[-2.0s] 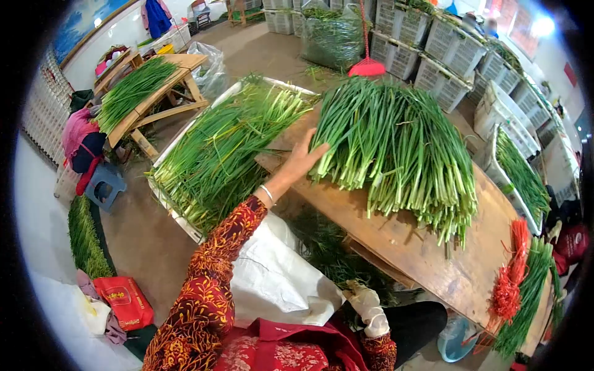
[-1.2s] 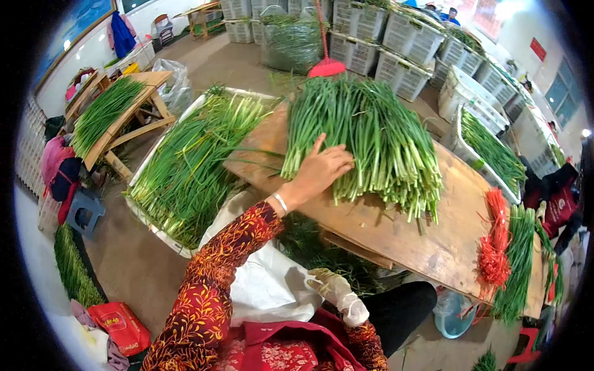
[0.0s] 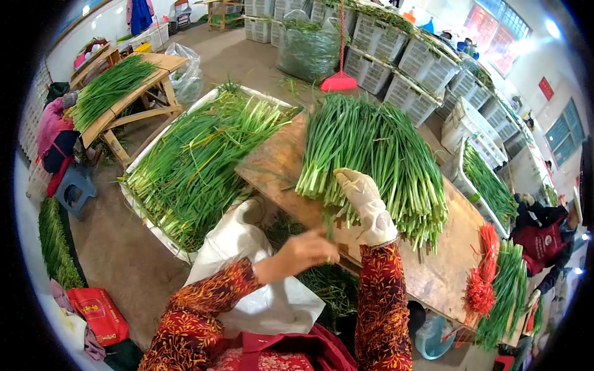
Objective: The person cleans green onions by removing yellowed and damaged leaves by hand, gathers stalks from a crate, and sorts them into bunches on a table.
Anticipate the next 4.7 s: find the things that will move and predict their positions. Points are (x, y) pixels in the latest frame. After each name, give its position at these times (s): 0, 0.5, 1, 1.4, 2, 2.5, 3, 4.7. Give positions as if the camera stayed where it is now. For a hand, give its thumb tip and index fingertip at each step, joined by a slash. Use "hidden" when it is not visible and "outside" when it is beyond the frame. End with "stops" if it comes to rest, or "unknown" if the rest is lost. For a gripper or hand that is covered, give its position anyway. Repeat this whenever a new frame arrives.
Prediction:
single green onion stalk: (329, 223) (307, 243) (309, 239) (305, 203) (397, 260) (386, 254) (343, 262) hidden
left hand: (331, 262)/(337, 257) (310, 293)/(316, 293) (311, 285)/(317, 286) (292, 199)/(323, 175) (377, 272)/(393, 220) (347, 258)/(361, 244) (305, 247)/(325, 243) (247, 175)/(237, 143)
right hand: (341, 173)/(340, 172) (379, 134)/(379, 127) (457, 64)/(451, 66) (344, 267)/(342, 250) (454, 242)/(447, 238) (407, 261)/(401, 273) (377, 286)/(382, 258) (267, 267)/(264, 277)

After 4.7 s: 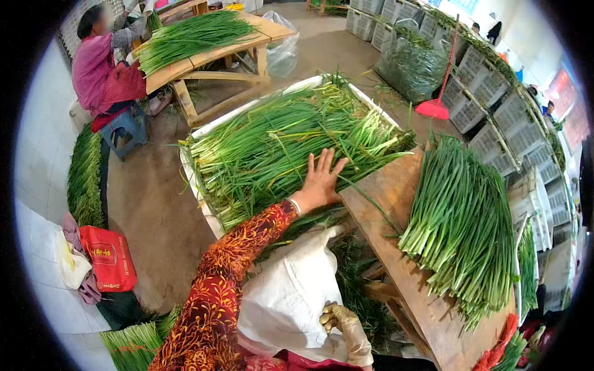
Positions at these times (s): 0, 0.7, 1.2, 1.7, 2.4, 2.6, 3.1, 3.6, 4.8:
large bunch of green onions with yellowed leaves: (339, 156) (339, 156) (339, 156) (345, 150) (349, 146) (330, 130) (251, 142) (267, 154) (290, 195)
left hand: (343, 196)/(346, 157) (325, 167)/(324, 130) (341, 180)/(339, 146) (332, 173)/(339, 149) (334, 163)/(325, 128) (320, 141)/(311, 108) (240, 166)/(224, 127) (239, 194)/(226, 153) (330, 282)/(359, 257)
right hand: (335, 307)/(326, 313) (343, 302)/(333, 310) (338, 297)/(330, 306) (344, 300)/(335, 309) (344, 306)/(336, 310) (352, 310)/(343, 312) (360, 291)/(349, 294) (360, 124)/(350, 116) (365, 188)/(354, 173)

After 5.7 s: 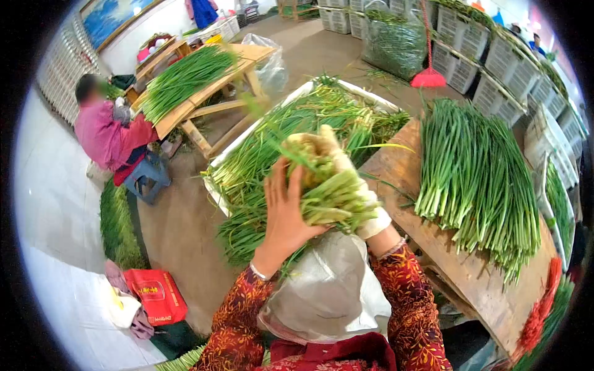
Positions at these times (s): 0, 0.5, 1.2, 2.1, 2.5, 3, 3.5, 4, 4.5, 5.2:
large bunch of green onions with yellowed leaves: (306, 190) (286, 174) (286, 218) (295, 251) (308, 246) (312, 253) (311, 248) (298, 262) (303, 259) (277, 310)
left hand: (328, 223)/(298, 163) (289, 181)/(245, 120) (310, 236)/(285, 213) (269, 267)/(285, 261) (292, 268)/(295, 258) (318, 291)/(318, 277) (290, 274)/(295, 259) (301, 294)/(313, 289) (261, 277)/(297, 273) (261, 331)/(289, 305)
right hand: (323, 147)/(316, 134) (286, 122)/(275, 100) (239, 259)/(242, 235) (302, 321)/(300, 299) (337, 239)/(347, 238) (333, 249)/(340, 245) (323, 242)/(348, 231) (305, 287)/(311, 263) (304, 277)/(335, 240) (302, 362)/(301, 308)

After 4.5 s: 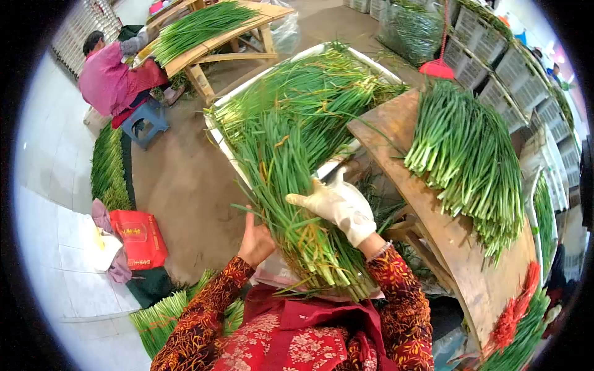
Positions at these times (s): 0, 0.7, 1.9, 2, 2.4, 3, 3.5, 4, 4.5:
large bunch of green onions with yellowed leaves: (292, 190) (262, 223) (434, 36) (435, 37) (434, 15) (445, 16) (445, 175) (392, 124) (383, 118)
left hand: (248, 207)/(283, 209) (241, 250)/(272, 231) (436, 58)/(406, 6) (439, 53)/(416, 12) (436, 8)/outside (466, 18)/outside unknown
right hand: (292, 202)/(326, 174) (280, 281)/(287, 222) (427, 63)/(434, 40) (423, 61)/(431, 40) (429, 28)/(433, 15) (432, 43)/(426, 22) (481, 168)/(453, 82) (396, 218)/(395, 198) (402, 231)/(421, 210)

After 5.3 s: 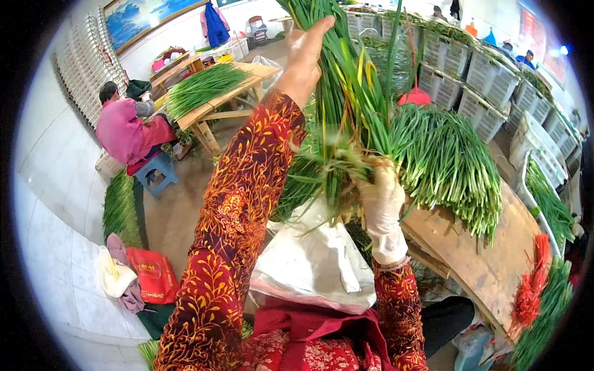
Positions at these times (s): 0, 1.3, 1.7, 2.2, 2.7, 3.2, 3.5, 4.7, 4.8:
large bunch of green onions with yellowed leaves: (351, 93) (324, 106) (352, 107) (331, 117) (342, 132) (326, 141) (326, 134) (306, 148) (308, 151)
left hand: (333, 21)/(324, 18) (290, 3)/(292, 5) (324, 11)/(323, 12) (287, 6)/(299, 9) (273, 11)/(297, 11) (280, 23)/(294, 21) (272, 24)/(297, 13) (251, 27)/(280, 30) (268, 35)/(294, 41)
right hand: (356, 175)/(366, 157) (366, 271)/(368, 278) (374, 201)/(372, 179) (398, 222)/(399, 209) (419, 200)/(386, 183) (410, 243)/(404, 261) (421, 236)/(410, 239) (382, 249)/(375, 250) (371, 229)/(362, 229)

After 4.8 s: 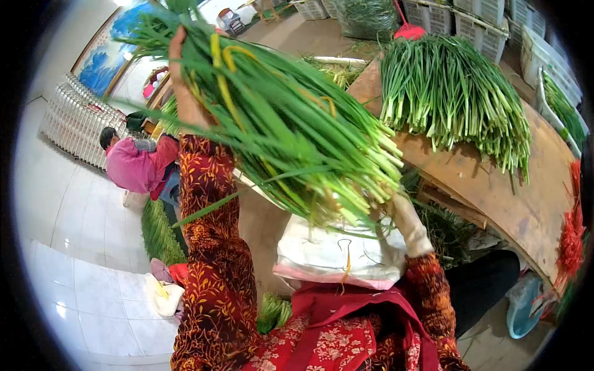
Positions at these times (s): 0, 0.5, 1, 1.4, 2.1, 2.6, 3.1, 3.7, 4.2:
large bunch of green onions with yellowed leaves: (278, 125) (289, 118) (294, 126) (303, 129) (276, 105) (274, 99) (281, 96) (245, 68) (317, 52)
left hand: (182, 35)/(212, 25) (186, 30)/(199, 24) (198, 33)/(210, 29) (219, 32)/(230, 32) (185, 21)/(190, 17) (166, 33)/(182, 17) (171, 15)/(179, 12) (188, 1)/(188, 16) outside
right hand: (387, 187)/(378, 188) (400, 178)/(370, 171) (400, 197)/(376, 204) (420, 229)/(407, 238) (343, 180)/(345, 169) (405, 200)/(400, 185) (352, 223)/(344, 207) (412, 211)/(420, 184) (306, 124)/(354, 4)

